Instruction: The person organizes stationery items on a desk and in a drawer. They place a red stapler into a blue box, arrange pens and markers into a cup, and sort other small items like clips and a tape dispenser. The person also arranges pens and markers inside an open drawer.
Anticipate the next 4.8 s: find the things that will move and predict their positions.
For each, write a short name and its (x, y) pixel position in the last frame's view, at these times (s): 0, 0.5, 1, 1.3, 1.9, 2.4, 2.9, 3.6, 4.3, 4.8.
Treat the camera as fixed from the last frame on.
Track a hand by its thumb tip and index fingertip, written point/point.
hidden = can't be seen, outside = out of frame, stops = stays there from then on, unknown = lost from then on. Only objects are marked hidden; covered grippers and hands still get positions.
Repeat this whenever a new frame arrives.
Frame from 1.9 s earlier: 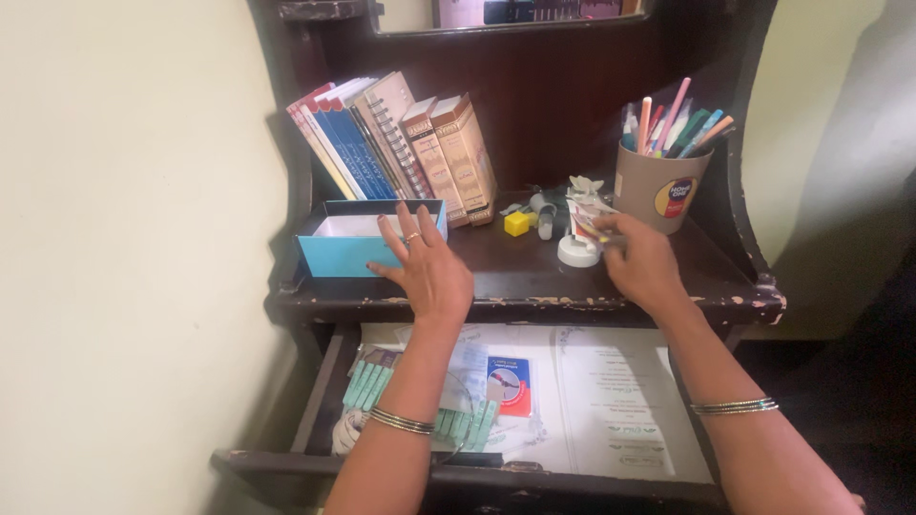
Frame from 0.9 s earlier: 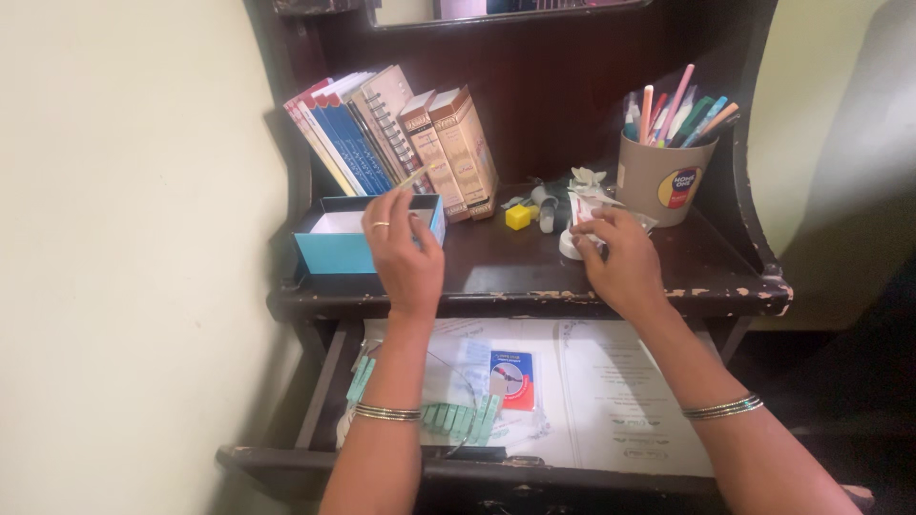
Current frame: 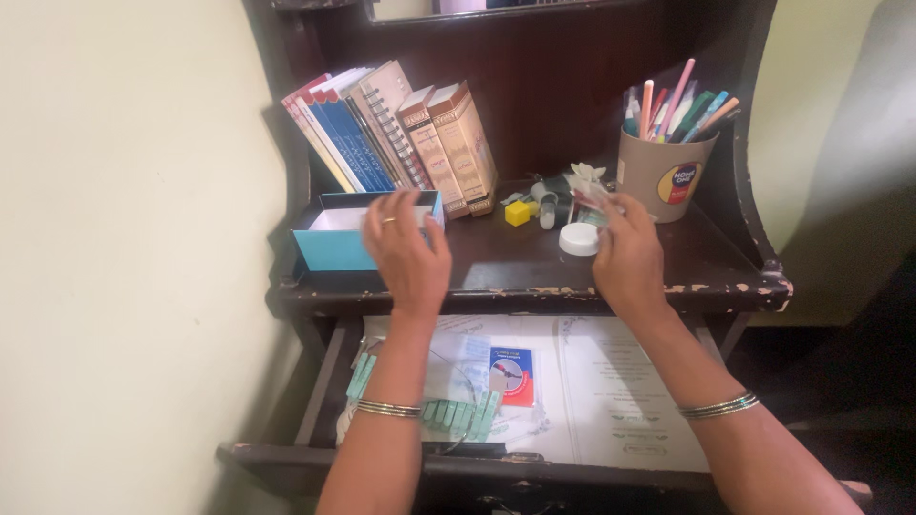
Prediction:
white and red sachet: (598, 199) (520, 238) (442, 195) (410, 219) hidden hidden hidden hidden hidden hidden
white and red sachet: hidden (597, 198) (597, 198) (601, 198) (507, 236) (418, 183) (407, 197) stops
green plastic packet: (591, 217) (591, 217) (591, 217) (591, 217) (591, 217) (597, 220) (607, 221) (634, 204) (527, 228) hidden
left hand: (430, 220)/(414, 194) (492, 238)/(505, 224) (437, 210)/(444, 198) (394, 216)/(395, 204) (497, 239)/(511, 215) (430, 206)/(426, 194) (426, 211)/(421, 220) (438, 222)/(380, 204) (503, 236)/(515, 214) (361, 221)/(354, 200)
right hand: (600, 231)/(599, 202) (556, 271)/(523, 240) (583, 230)/(592, 216) (580, 235)/(601, 220) (531, 287)/(516, 238) (618, 225)/(607, 207) (619, 238)/(634, 221) (652, 210)/(663, 205) (552, 244)/(557, 218) (550, 247)/(554, 213)

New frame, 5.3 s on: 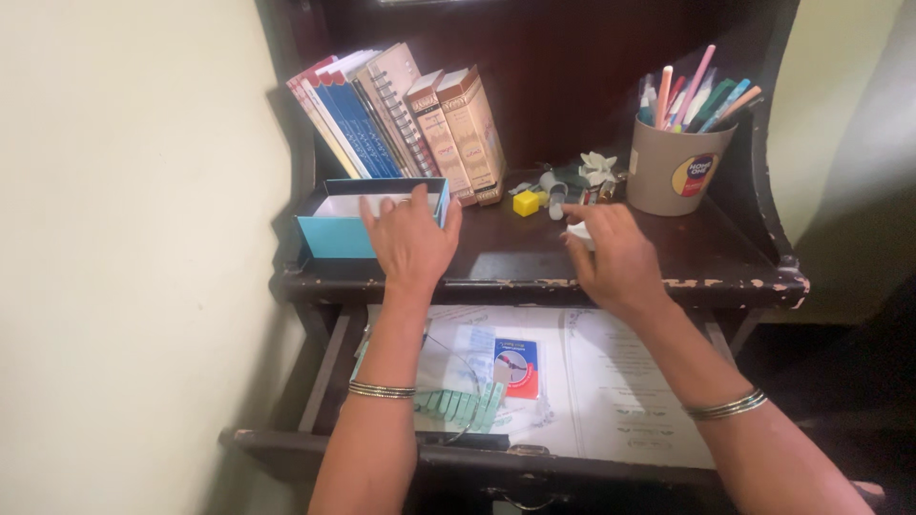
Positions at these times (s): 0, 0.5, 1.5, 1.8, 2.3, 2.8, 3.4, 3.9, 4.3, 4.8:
round white container: (580, 233) (580, 233) (443, 174) (414, 189) (400, 185) (423, 205) stops
flat slotted metal piece: (623, 228) (623, 228) (623, 228) (622, 228) (617, 224) (612, 228) (564, 228) (429, 215) hidden hidden
left hand: (457, 202)/(423, 193) (425, 201)/(373, 198) (459, 199)/(439, 187) (427, 205)/(411, 204) (417, 204)/(404, 204) (418, 205)/(411, 214) (503, 218)/(494, 189) (441, 201)/(440, 196) (432, 203)/(425, 206) (522, 235)/(529, 215)
right hand: (570, 240)/(569, 211) (606, 231)/(616, 212) (664, 200)/(649, 187) (642, 224)/(631, 213) (618, 238)/(621, 227) (622, 239)/(622, 227) (586, 240)/(592, 223) (577, 235)/(584, 200) (570, 232)/(566, 212) (583, 206)/(593, 198)

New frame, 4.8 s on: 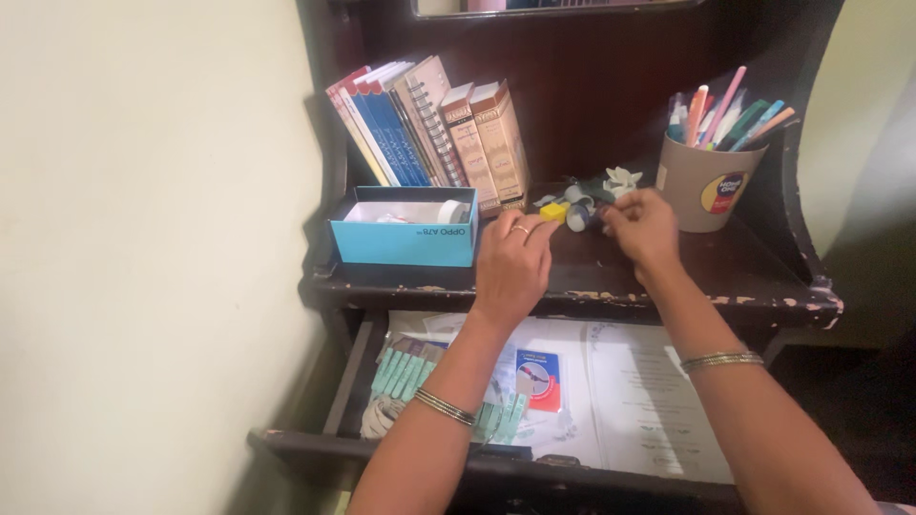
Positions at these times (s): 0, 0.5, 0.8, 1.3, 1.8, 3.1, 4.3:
black tape roll: (603, 215) (550, 232) (554, 235) (445, 189) (455, 210) hidden hidden
small jar with blue lid: (580, 216) (580, 216) (580, 216) (580, 216) (575, 213) (557, 225) (568, 225)
left hand: (545, 241)/(554, 221) (537, 234)/(546, 189) (561, 230)/(553, 211) (464, 203)/(458, 187) (424, 212)/(421, 204) (544, 233)/(538, 201) (552, 233)/(552, 204)
right hand: (604, 214)/(614, 206) (577, 228)/(581, 226) (575, 226)/(581, 220) (589, 233)/(585, 193) (560, 244)/(557, 216) (552, 244)/(563, 197) (561, 245)/(573, 189)

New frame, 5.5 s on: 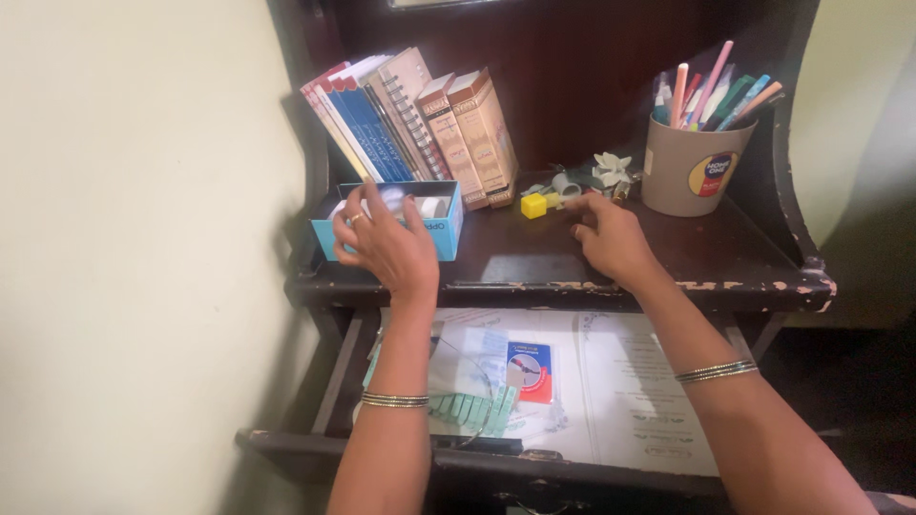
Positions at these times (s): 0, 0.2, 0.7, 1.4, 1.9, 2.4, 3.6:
yellow cube-shaped case: (534, 206) (534, 206) (531, 209) (512, 229) (514, 235) (524, 250) (532, 255)
small pale yellow insert: (551, 200) (551, 200) (551, 214) (551, 235) (560, 214) (538, 245) (540, 250)
left hand: (409, 202)/(370, 181) (447, 200)/(419, 165) (517, 242)/(512, 210) (507, 243)/(517, 205) (513, 249)/(519, 218) (540, 259)/(527, 212) (539, 262)/(534, 240)
right hand: (576, 231)/(572, 205) (559, 240)/(555, 204) (536, 234)/(535, 194) (552, 246)/(541, 220) (566, 216)/(556, 202) (544, 254)/(536, 232) (611, 212)/(629, 208)

